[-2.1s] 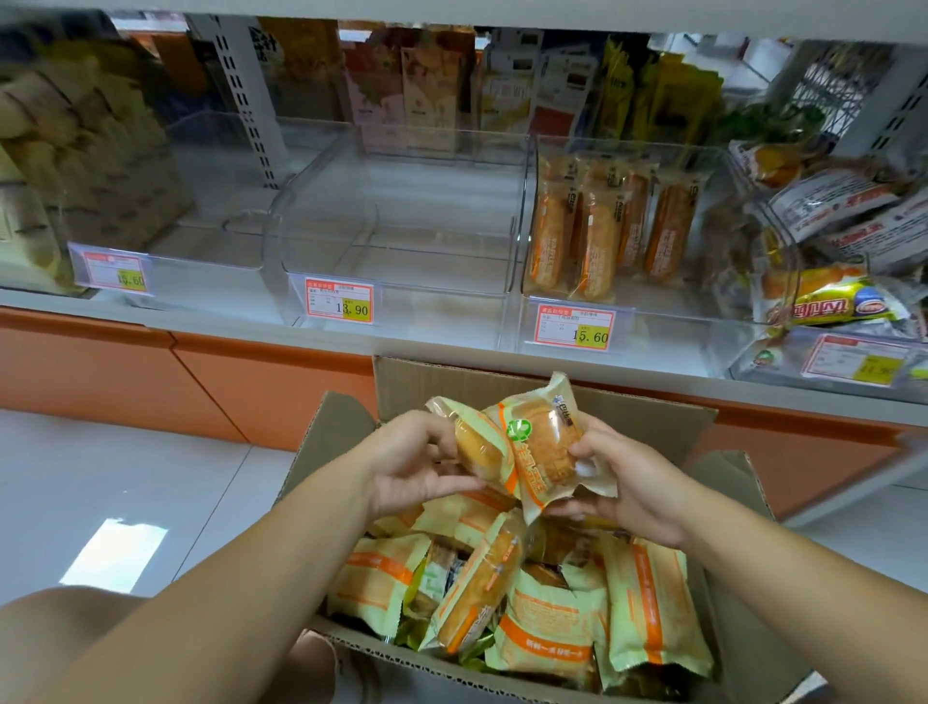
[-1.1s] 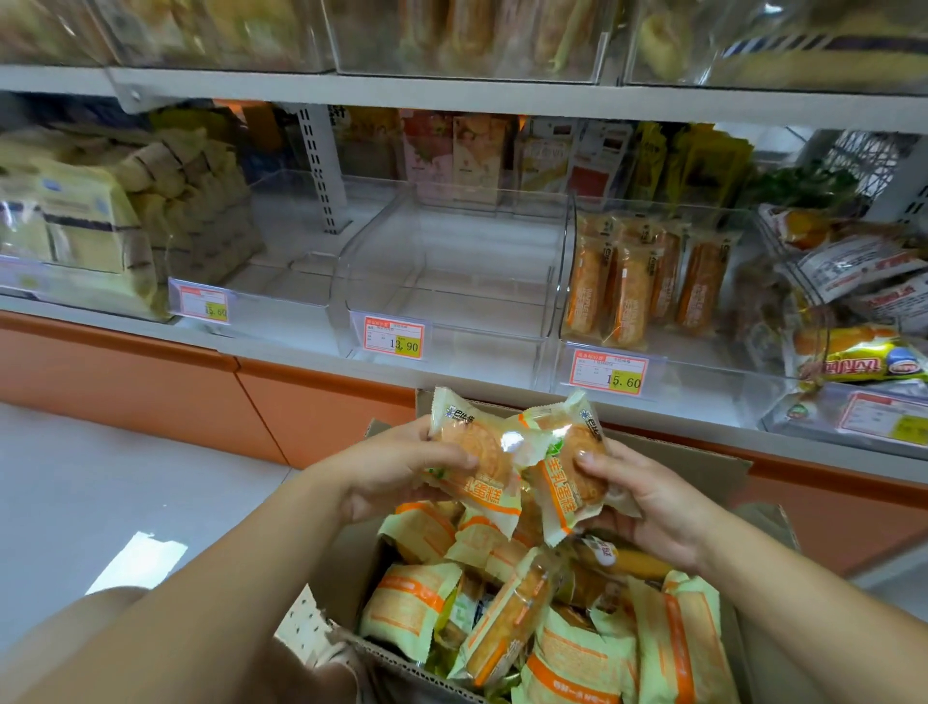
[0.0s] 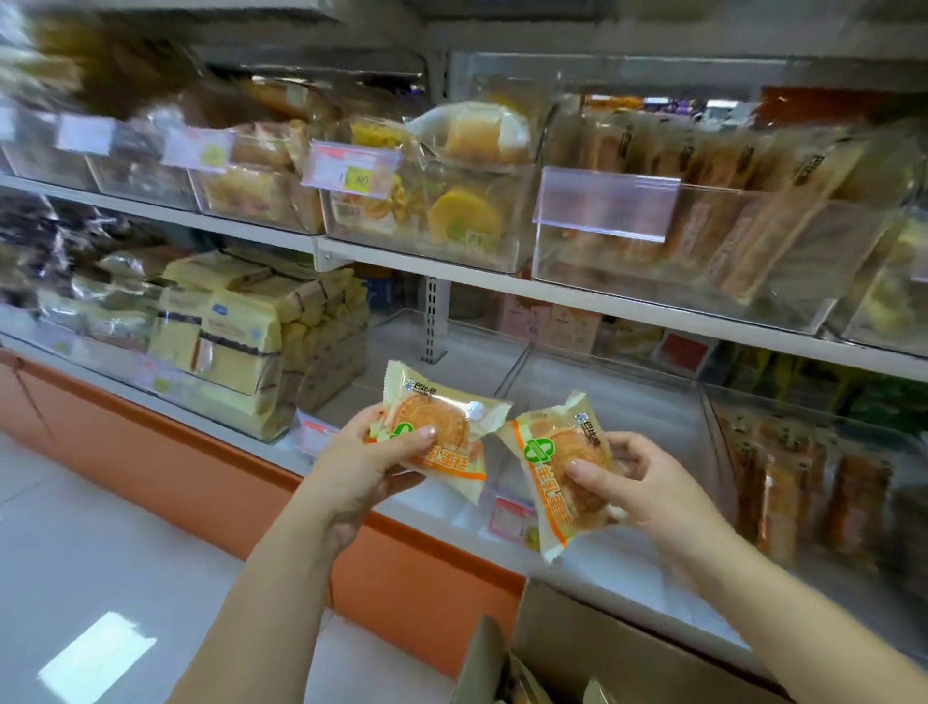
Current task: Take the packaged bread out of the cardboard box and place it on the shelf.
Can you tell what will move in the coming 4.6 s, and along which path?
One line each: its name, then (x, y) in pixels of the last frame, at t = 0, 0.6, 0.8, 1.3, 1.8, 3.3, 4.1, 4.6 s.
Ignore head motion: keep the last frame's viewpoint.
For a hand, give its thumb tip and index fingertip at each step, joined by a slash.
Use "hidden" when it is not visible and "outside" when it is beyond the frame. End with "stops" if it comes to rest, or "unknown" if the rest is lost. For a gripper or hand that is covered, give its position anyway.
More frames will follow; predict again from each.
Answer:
round bread packet: (566, 470) (429, 363) (422, 372) (418, 368) (400, 361) (426, 367) stops
round bread packet: (438, 428) (360, 414) (367, 407) (365, 403) (377, 402) (403, 390) stops
left hand: (431, 432)/(421, 412) (340, 401)/(323, 382) (342, 390)/(325, 369) (338, 386)/(324, 367) (344, 386)/(329, 365) (373, 386)/(342, 343) outside outside
right hand: (561, 455)/(574, 435) (412, 360)/(430, 355) (401, 369)/(421, 376) (411, 369)/(421, 352) (380, 339)/(387, 350) (396, 372)/(412, 335) outside outside

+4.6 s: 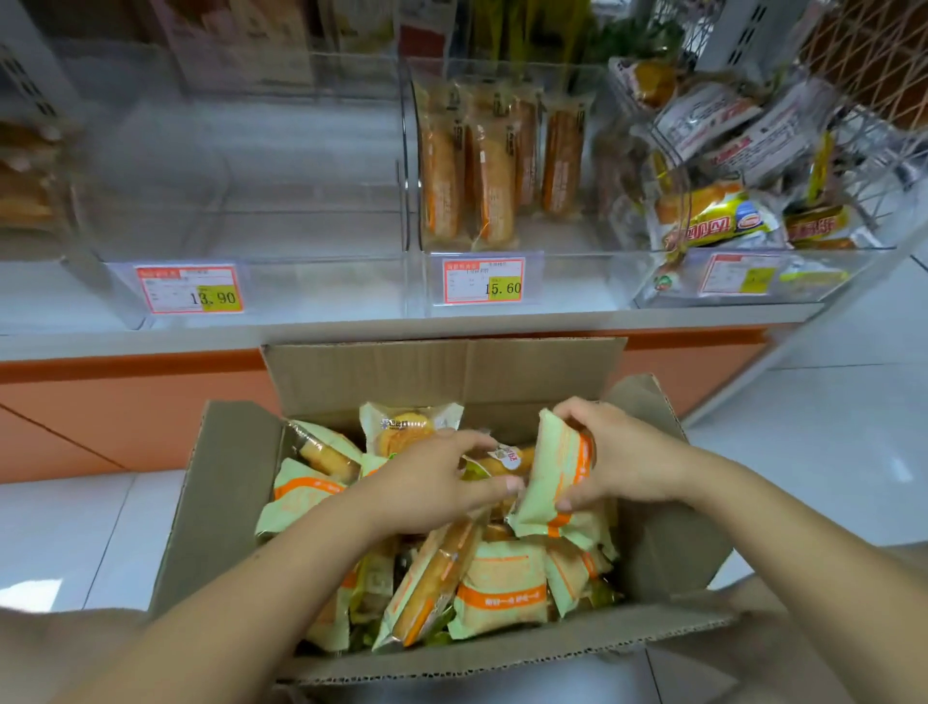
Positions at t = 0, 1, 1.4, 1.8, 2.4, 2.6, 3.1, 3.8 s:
round bread packet: (500, 586) (522, 518) (507, 419) (457, 467) (438, 507) (453, 533) (460, 546) (396, 516)
round bread packet: (554, 473) (416, 424) (410, 446) (400, 423) (354, 438) (343, 460) (335, 457) (266, 440)
left hand: (518, 475)/(504, 436) (429, 415)/(404, 414) (445, 441)/(417, 424) (440, 436)/(422, 430) (389, 486)/(360, 429) (377, 505)/(353, 443) (364, 499)/(348, 445) (302, 479)/(283, 437)
right hand: (553, 507)/(544, 423) (541, 549)/(529, 479) (500, 466)/(519, 399) (489, 497)/(465, 434) (474, 528)/(425, 451) (505, 538)/(431, 470) (464, 554)/(477, 504) (380, 508)/(367, 405)

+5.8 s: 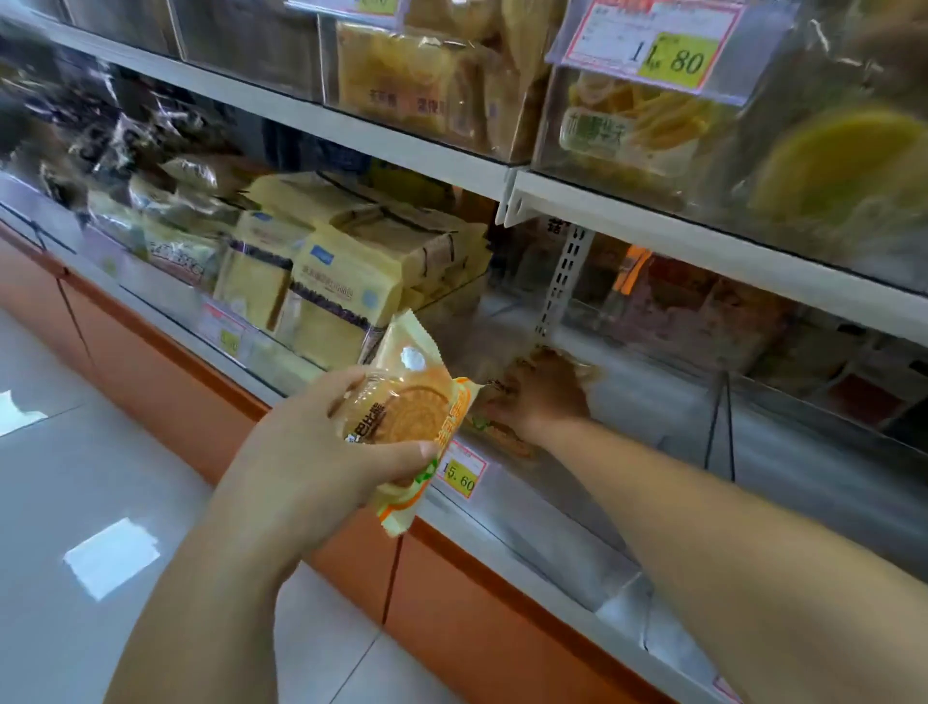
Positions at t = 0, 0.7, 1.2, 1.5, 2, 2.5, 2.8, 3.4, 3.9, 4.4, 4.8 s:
round bread packet: hidden (534, 484) (510, 442) (503, 445) (482, 450) (512, 471) stops
right hand: (475, 408)/(504, 387) (567, 487)/(555, 407) (518, 462)/(551, 419) (498, 458)/(526, 428) (488, 475)/(531, 418) (592, 507)/(621, 414) outside outside outside outside outside

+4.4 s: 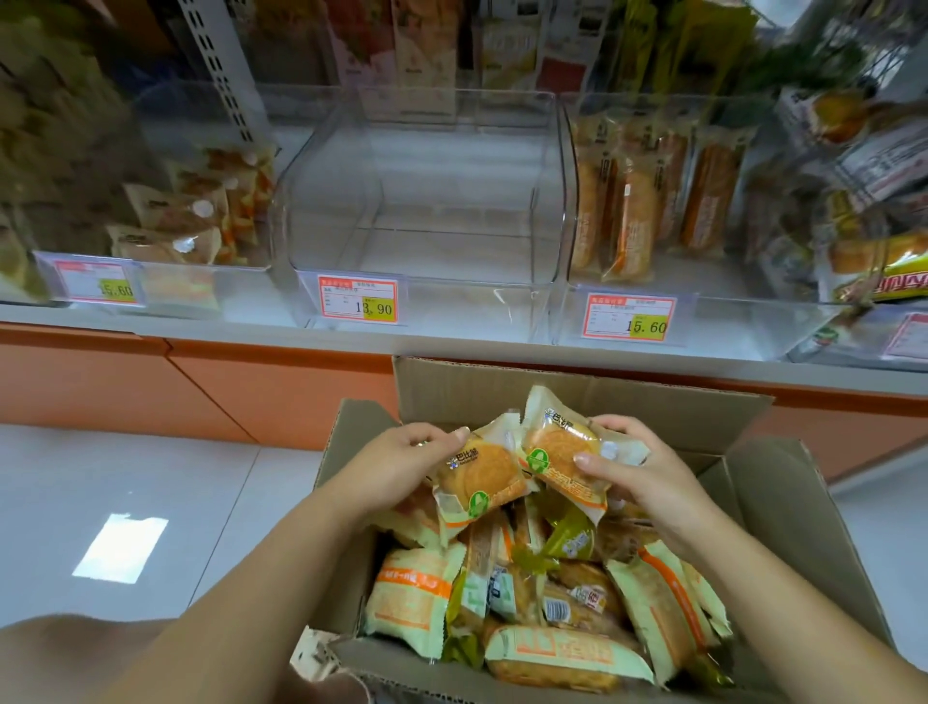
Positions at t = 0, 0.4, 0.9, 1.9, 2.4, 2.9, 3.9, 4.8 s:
round bread packet: (571, 451) (573, 454) (514, 417) (262, 138) (298, 182) (281, 171) stops
round bread packet: (480, 475) (483, 465) (384, 398) (83, 227) (113, 233) (107, 230) (287, 200) (273, 202)
left hand: (474, 427)/(471, 454) (486, 462)/(478, 436) (418, 388)/(398, 358) (118, 232)/(106, 197) (135, 236)/(127, 206) (135, 238)/(131, 204) (152, 240)/(166, 235) (318, 309)/(321, 262)
right hand: (574, 460)/(585, 423) (575, 468)/(585, 431) (516, 449)/(530, 397) (277, 149)/(286, 129) (325, 168)/(337, 161) (282, 154)/(277, 127) (292, 200)/(305, 177) (288, 178)/(266, 150)

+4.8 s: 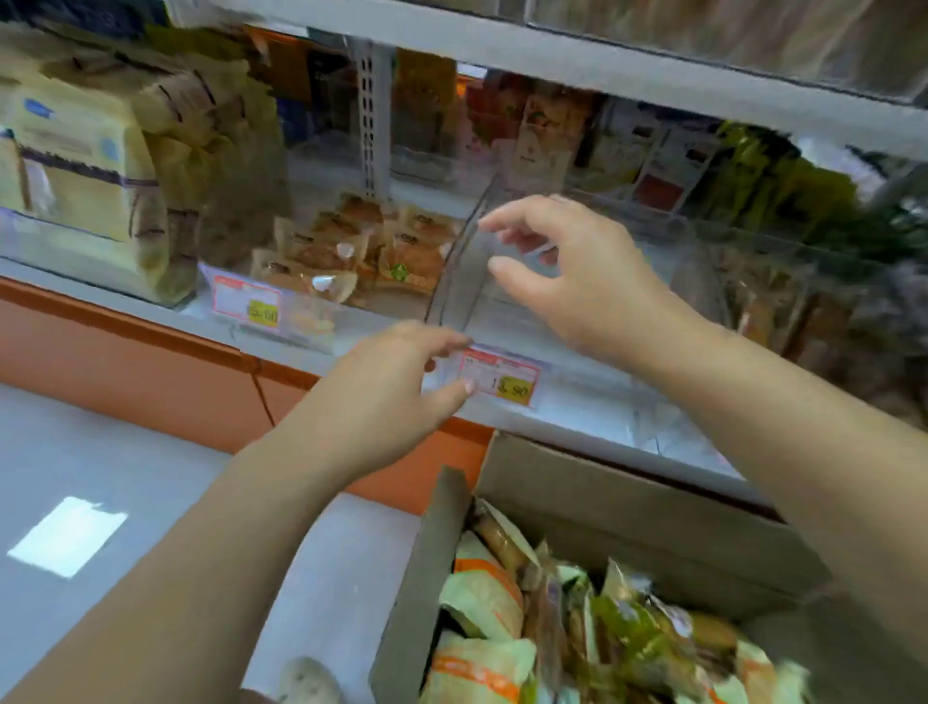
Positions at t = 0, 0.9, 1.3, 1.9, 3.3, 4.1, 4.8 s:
round bread packet: (483, 588) (524, 600) (514, 574) (437, 488) (541, 565) (487, 503) (249, 265)
round bread packet: (477, 672) (477, 672) (477, 672) (477, 672) (592, 685) (659, 584) (347, 185)
left hand: (487, 391)/(487, 341) (512, 630)/(527, 550) (510, 576)/(517, 539) (443, 493)/(419, 447) (543, 576)/(529, 509) (488, 499)/(476, 457) (242, 251)/(240, 232)
right hand: (507, 270)/(490, 240) (612, 649)/(583, 601) (544, 668)/(555, 547) (482, 604)/(491, 575) (590, 692)/(613, 611) (674, 643)/(637, 526) (356, 234)/(380, 165)

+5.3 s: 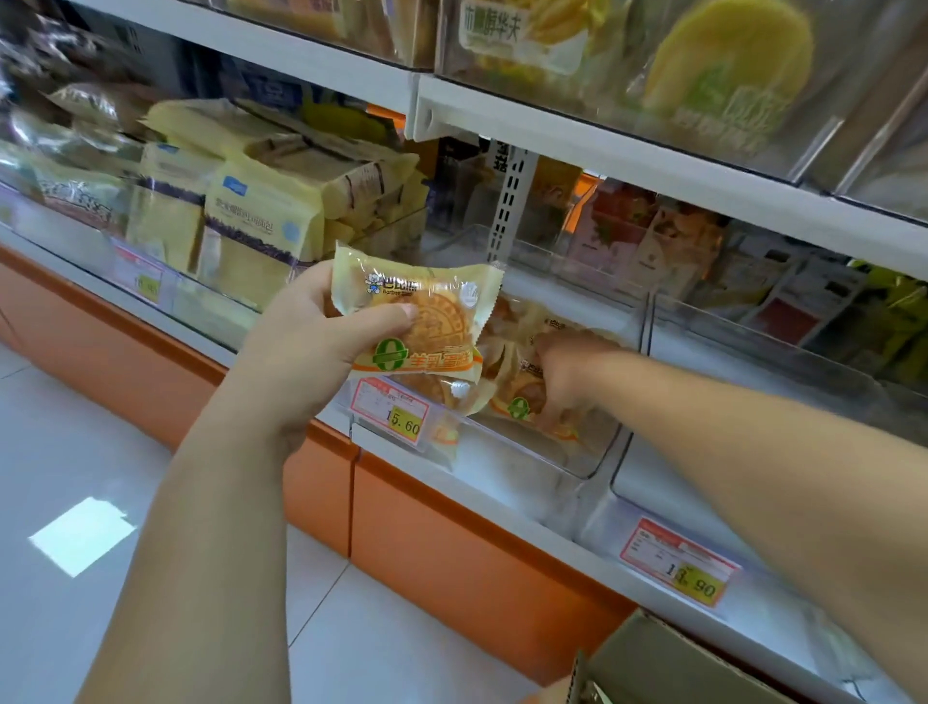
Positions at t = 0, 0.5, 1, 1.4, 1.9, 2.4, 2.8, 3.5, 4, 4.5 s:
round bread packet: (416, 319) (480, 354) (552, 392) (521, 429) (522, 435) (552, 457) stops
round bread packet: (531, 389) (558, 401) (558, 401) (558, 401) (558, 401) (558, 401) (558, 401) hidden hidden hidden
left hand: (417, 313)/(402, 290) (478, 343)/(454, 306) (490, 329)/(479, 347) (481, 349)/(461, 392) (503, 401)/(467, 378) (654, 506)/(609, 419) outside outside outside outside
right hand: (535, 433)/(539, 362) (544, 292)/(526, 269) (549, 404)/(558, 350) (527, 444)/(552, 415) (519, 450)/(529, 395) (784, 484)/(771, 438) outside outside outside outside

